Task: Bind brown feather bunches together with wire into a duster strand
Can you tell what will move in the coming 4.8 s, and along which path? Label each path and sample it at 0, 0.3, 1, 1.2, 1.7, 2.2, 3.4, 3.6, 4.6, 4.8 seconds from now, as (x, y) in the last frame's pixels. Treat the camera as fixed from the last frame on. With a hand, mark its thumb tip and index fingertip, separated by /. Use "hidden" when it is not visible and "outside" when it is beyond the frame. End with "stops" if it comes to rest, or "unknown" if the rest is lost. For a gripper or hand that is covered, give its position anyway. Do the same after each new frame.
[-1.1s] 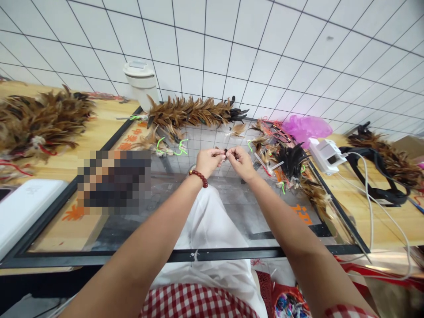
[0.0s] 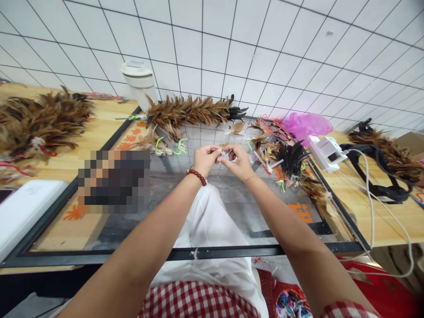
small brown feather tuft: (223, 154) (218, 154) (226, 151) (227, 148) (224, 149) (230, 155) (208, 141) (211, 142) (214, 142) (217, 144)
blue thread snips: hidden hidden hidden hidden hidden hidden hidden hidden (370, 255) (334, 185)
left hand: (224, 149)/(222, 150) (216, 146)/(217, 143) (227, 149)/(229, 154) (230, 149)/(231, 145) (228, 148)/(226, 141) (236, 158)/(237, 151) (210, 143)/(215, 147) (212, 144)/(216, 147) (215, 144)/(218, 148) (217, 146)/(219, 150)
right hand: (218, 159)/(223, 152) (228, 149)/(229, 153) outside (295, 144)/(291, 144) (238, 152)/(235, 156) (234, 155)/(231, 155) (288, 204)/(288, 201) (277, 192)/(275, 187) (353, 263)/(346, 248) (320, 183)/(316, 183)

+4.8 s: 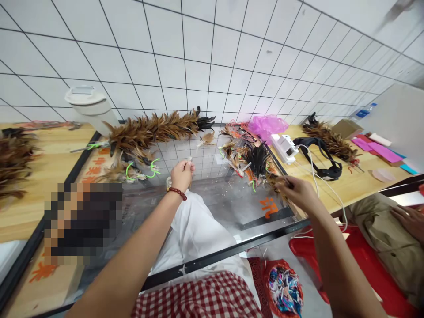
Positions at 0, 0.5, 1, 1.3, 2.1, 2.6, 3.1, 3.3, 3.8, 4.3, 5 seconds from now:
small brown feather tuft: (190, 162) (190, 163) (190, 163) (191, 163) (189, 163) (188, 162) (213, 182) (208, 177) (200, 179) (196, 183) (195, 182)
blue thread snips: (287, 182) (235, 179) (250, 176) (257, 171) (267, 120) (265, 146) (240, 167) (242, 169) (241, 175) (266, 135) (260, 128)
red wire piece: hidden hidden hidden hidden (257, 112) (254, 144) (227, 166) (223, 170) (219, 172) hidden hidden
black feather bunch: (258, 158) (258, 158) (240, 169) (241, 170) (237, 163) stops
pink plastic bag: (267, 126) (267, 126) (267, 126) (267, 126) (257, 127) (269, 129) stops
left hand: (191, 163)/(194, 167) (192, 164)/(194, 168) (193, 163)/(195, 168) (193, 163)/(195, 168) (192, 162)/(194, 168) (192, 162)/(194, 167) (221, 171)/(220, 180) (214, 173)/(214, 180) (205, 175)/(205, 182) (202, 171)/(202, 178) (200, 171)/(201, 179)
right hand: (277, 183)/(276, 181) (233, 182)/(235, 173) (249, 177)/(250, 176) (250, 173)/(254, 172) (256, 117)/(255, 120) (252, 138)/(255, 142) (228, 167)/(231, 169) (230, 165)/(232, 167) (233, 164)/(236, 168) (264, 136)/(264, 138) unknown

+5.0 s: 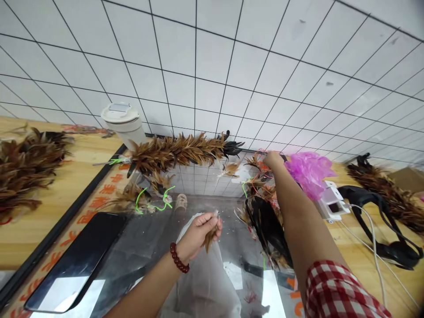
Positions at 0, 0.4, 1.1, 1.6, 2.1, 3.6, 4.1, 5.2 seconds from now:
small brown feather tuft: (211, 232) (213, 231) (209, 244) (200, 247) (200, 251) (198, 246) (201, 223) (216, 236)
blue thread snips: (304, 172) (301, 165) (246, 252) (237, 237) (241, 229) hidden hidden (232, 244)
red wire piece: hidden (279, 158) (227, 219) (219, 226) (222, 227) (218, 219) (216, 223) hidden
left hand: (220, 218)/(219, 229) (221, 219)/(221, 225) (221, 231)/(217, 235) (210, 237)/(206, 241) (210, 241)/(206, 245) (206, 234)/(202, 241) (208, 223)/(208, 227) (218, 240)/(216, 247)

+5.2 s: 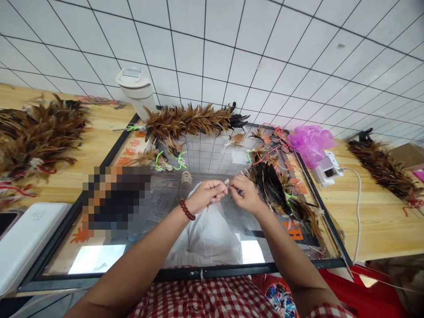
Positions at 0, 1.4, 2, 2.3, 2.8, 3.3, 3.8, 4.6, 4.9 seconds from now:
small brown feather tuft: (225, 185) (219, 181) (224, 183) (224, 185) (224, 189) (223, 195) (226, 192) (223, 194) (215, 189)
blue thread snips: (238, 191) (243, 179) (241, 184) (240, 186) (238, 190) (234, 195) (234, 195) (237, 193) (234, 188)
red wire piece: hidden (212, 168) (215, 172) (220, 177) (222, 179) (223, 180) (223, 181) (219, 178) (212, 177)
left hand: (226, 186)/(224, 194) (222, 178)/(220, 180) (222, 181)/(223, 184) (223, 182)/(224, 190) (225, 192)/(223, 198) (223, 186)/(221, 197) (225, 185)/(223, 196) (223, 183)/(221, 194) (219, 176)/(215, 187)
right hand: (229, 187)/(226, 190) (217, 188)/(219, 189) (228, 179)/(227, 181) (228, 182)/(227, 183) (224, 189)/(223, 189) (228, 180)/(225, 175) (225, 182)/(226, 184) (232, 180)/(228, 177) (223, 190)/(219, 180)

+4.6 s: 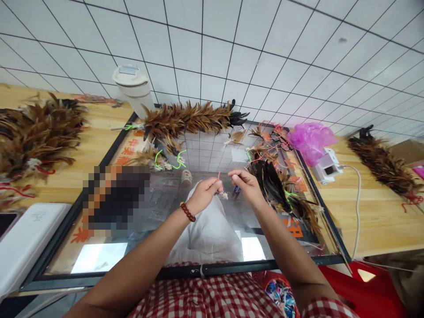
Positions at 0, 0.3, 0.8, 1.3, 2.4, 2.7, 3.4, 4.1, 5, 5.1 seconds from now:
small brown feather tuft: (223, 193) (214, 187) (219, 192) (226, 193) (224, 185) (217, 185) (220, 186) stops
red wire piece: (219, 177) (212, 175) (219, 178) hidden (218, 178) (223, 185) (222, 184) (225, 182) stops
left hand: (223, 182)/(221, 193) (218, 174)/(214, 185) (223, 182)/(218, 193) (228, 190)/(225, 200) (223, 184)/(221, 183) (223, 185)/(224, 185) (223, 182)/(220, 182) (221, 182)/(222, 182) (220, 183)/(221, 178) (218, 184)/(221, 178)
right hand: (232, 178)/(228, 175) (223, 189)/(219, 178) (229, 182)/(227, 185) (228, 186)/(224, 187) (224, 192)/(224, 184) (227, 189)/(224, 188) (227, 189)/(222, 186) (229, 182)/(227, 185) (227, 184)/(224, 182) (227, 184)/(224, 183)

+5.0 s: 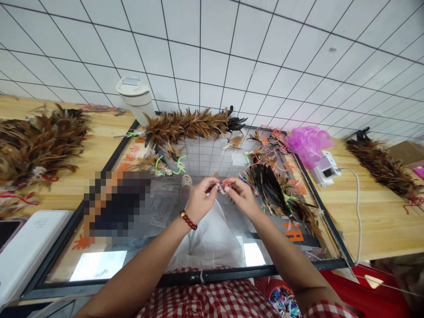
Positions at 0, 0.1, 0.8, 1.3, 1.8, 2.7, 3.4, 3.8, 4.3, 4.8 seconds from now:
small brown feather tuft: (220, 188) (220, 189) (223, 187) (217, 182) (216, 181) (230, 206) (219, 191) (220, 185) (215, 183) (219, 187)
red wire piece: (225, 183) (226, 184) (228, 183) (227, 179) (231, 213) hidden hidden hidden hidden hidden
left hand: (219, 188)/(220, 183) (218, 189)/(220, 183) (222, 189)/(225, 192) (220, 182)/(219, 190) (218, 181)/(219, 187) (231, 208)/(229, 216) (219, 191)/(222, 192) (221, 184)/(223, 192) (218, 180)/(218, 188) (219, 184)/(218, 186)
right hand: (226, 189)/(223, 186) (226, 189)/(223, 188) (226, 184)/(226, 188) (236, 180)/(234, 183) (236, 189)/(238, 190) (228, 198)/(222, 199) (221, 195)/(223, 198) (223, 192)/(222, 177) (225, 188)/(223, 176) (222, 189)/(222, 192)

